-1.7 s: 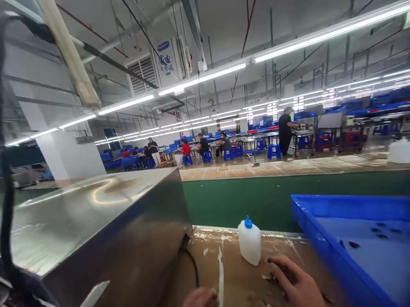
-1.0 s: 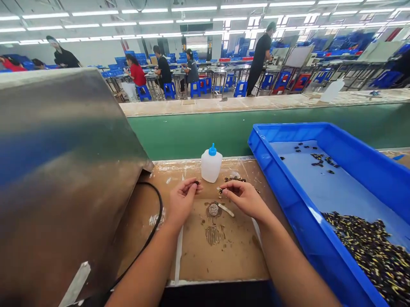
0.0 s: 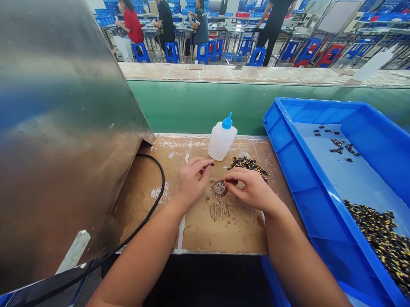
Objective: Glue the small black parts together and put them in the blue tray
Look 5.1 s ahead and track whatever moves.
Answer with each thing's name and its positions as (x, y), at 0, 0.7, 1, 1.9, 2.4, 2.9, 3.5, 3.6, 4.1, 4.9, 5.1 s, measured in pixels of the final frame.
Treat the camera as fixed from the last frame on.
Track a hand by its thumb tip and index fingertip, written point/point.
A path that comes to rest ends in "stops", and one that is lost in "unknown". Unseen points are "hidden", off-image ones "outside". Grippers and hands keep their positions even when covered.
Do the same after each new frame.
small black and yellow piece: (222, 182) (220, 182) (220, 182) (221, 183) (221, 184) (223, 181) (224, 182) (224, 182) (225, 183) (226, 170) (225, 170)
left hand: (209, 166)/(215, 163) (209, 166)/(215, 163) (209, 167)/(215, 164) (210, 167)/(216, 164) (209, 167)/(216, 164) (210, 167)/(216, 164) (210, 167)/(216, 164) (210, 167)/(217, 164) (209, 163)/(211, 158) (220, 169)/(215, 168) (219, 170)/(218, 170)
right hand: (227, 182)/(220, 183) (226, 183)/(220, 184) (226, 183)/(220, 184) (226, 184)/(220, 185) (226, 184)/(220, 185) (228, 182)/(223, 183) (230, 183)/(225, 183) (229, 183)/(225, 183) (230, 182)/(226, 183) (229, 170)/(227, 169) (229, 171)/(227, 171)

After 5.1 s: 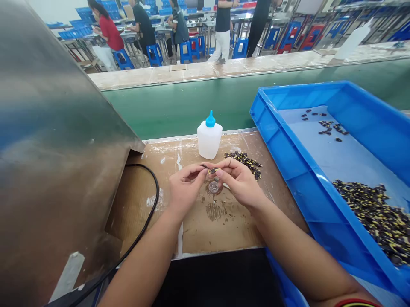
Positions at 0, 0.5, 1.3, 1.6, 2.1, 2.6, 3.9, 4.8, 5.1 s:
right hand: (215, 171)/(215, 171) (218, 171)/(218, 172) (216, 181)/(213, 175) (215, 180)/(212, 175) (216, 179)/(212, 175) (215, 179)/(213, 175) (218, 175)/(216, 172) (213, 176)/(210, 172) (210, 177)/(209, 167)

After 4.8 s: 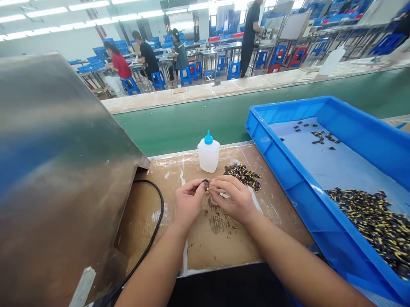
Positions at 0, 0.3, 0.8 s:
small dark oval shell piece: (205, 183) (203, 184) (224, 174)
small black and yellow piece: (207, 186) (206, 185) (223, 177)
right hand: (214, 189)/(211, 185) (211, 190)/(210, 180) (221, 183)/(223, 173)

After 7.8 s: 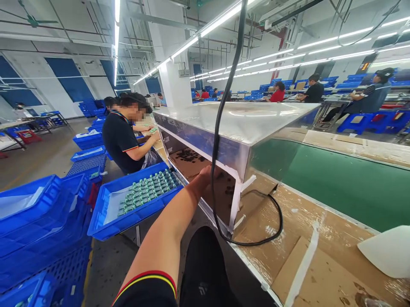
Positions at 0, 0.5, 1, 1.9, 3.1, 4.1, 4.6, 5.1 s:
small dark oval shell piece: hidden (202, 171) (361, 268) (357, 241) (358, 239) (397, 271) (396, 273) (385, 260)
small black and yellow piece: hidden hidden hidden (405, 299) (407, 298) outside outside (409, 302)

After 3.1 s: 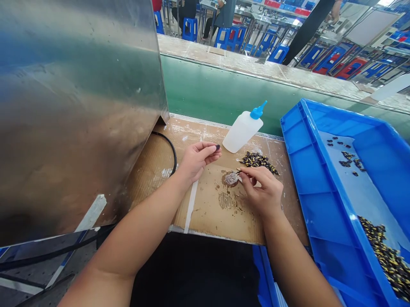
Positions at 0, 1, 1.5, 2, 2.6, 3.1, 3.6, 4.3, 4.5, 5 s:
small dark oval shell piece: (217, 148) (234, 159) (234, 162) (229, 157) (227, 153) (228, 155) (230, 159) (233, 161) stops
small black and yellow piece: (238, 171) (252, 174) (245, 169) (239, 172) (239, 172) (243, 163) (236, 164) stops
left hand: (218, 147)/(214, 147) (231, 164)/(236, 164) (232, 167)/(235, 163) (229, 159)/(229, 158) (229, 154)/(226, 155) (230, 153)/(223, 157) (232, 156)/(225, 159) (236, 159)/(227, 162) (236, 159)/(227, 163) (234, 162)/(231, 166)
right hand: (243, 175)/(241, 170) (256, 171)/(251, 172) (250, 169)/(248, 169) (244, 172)/(241, 171) (245, 172)/(241, 171) (248, 167)/(245, 162) (239, 171)/(239, 167) stops

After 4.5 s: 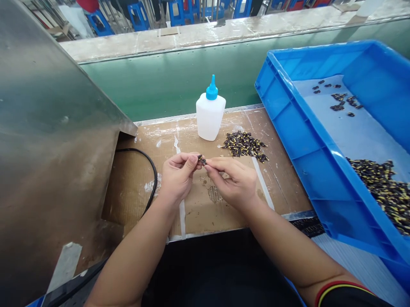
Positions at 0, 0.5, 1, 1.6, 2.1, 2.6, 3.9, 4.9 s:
small dark oval shell piece: (200, 159) (202, 159) (207, 156) (204, 159) (203, 161) (205, 157) (205, 160) (211, 163)
small black and yellow piece: (204, 161) (205, 160) (210, 157) (206, 161) (205, 163) (208, 159) (209, 164) (214, 161)
left hand: (199, 157)/(197, 162) (201, 159)/(202, 162) (206, 163)/(208, 156) (203, 164)/(205, 159) (202, 165)/(204, 162) (203, 162)/(207, 155) (200, 164)/(203, 163) (205, 168)/(207, 172)
right hand: (209, 167)/(205, 166) (211, 166)/(206, 165) (217, 163)/(214, 161) (212, 170)/(208, 169) (210, 171)/(205, 172) (215, 166)/(211, 169) (209, 171)/(209, 165) (216, 157)/(213, 172)

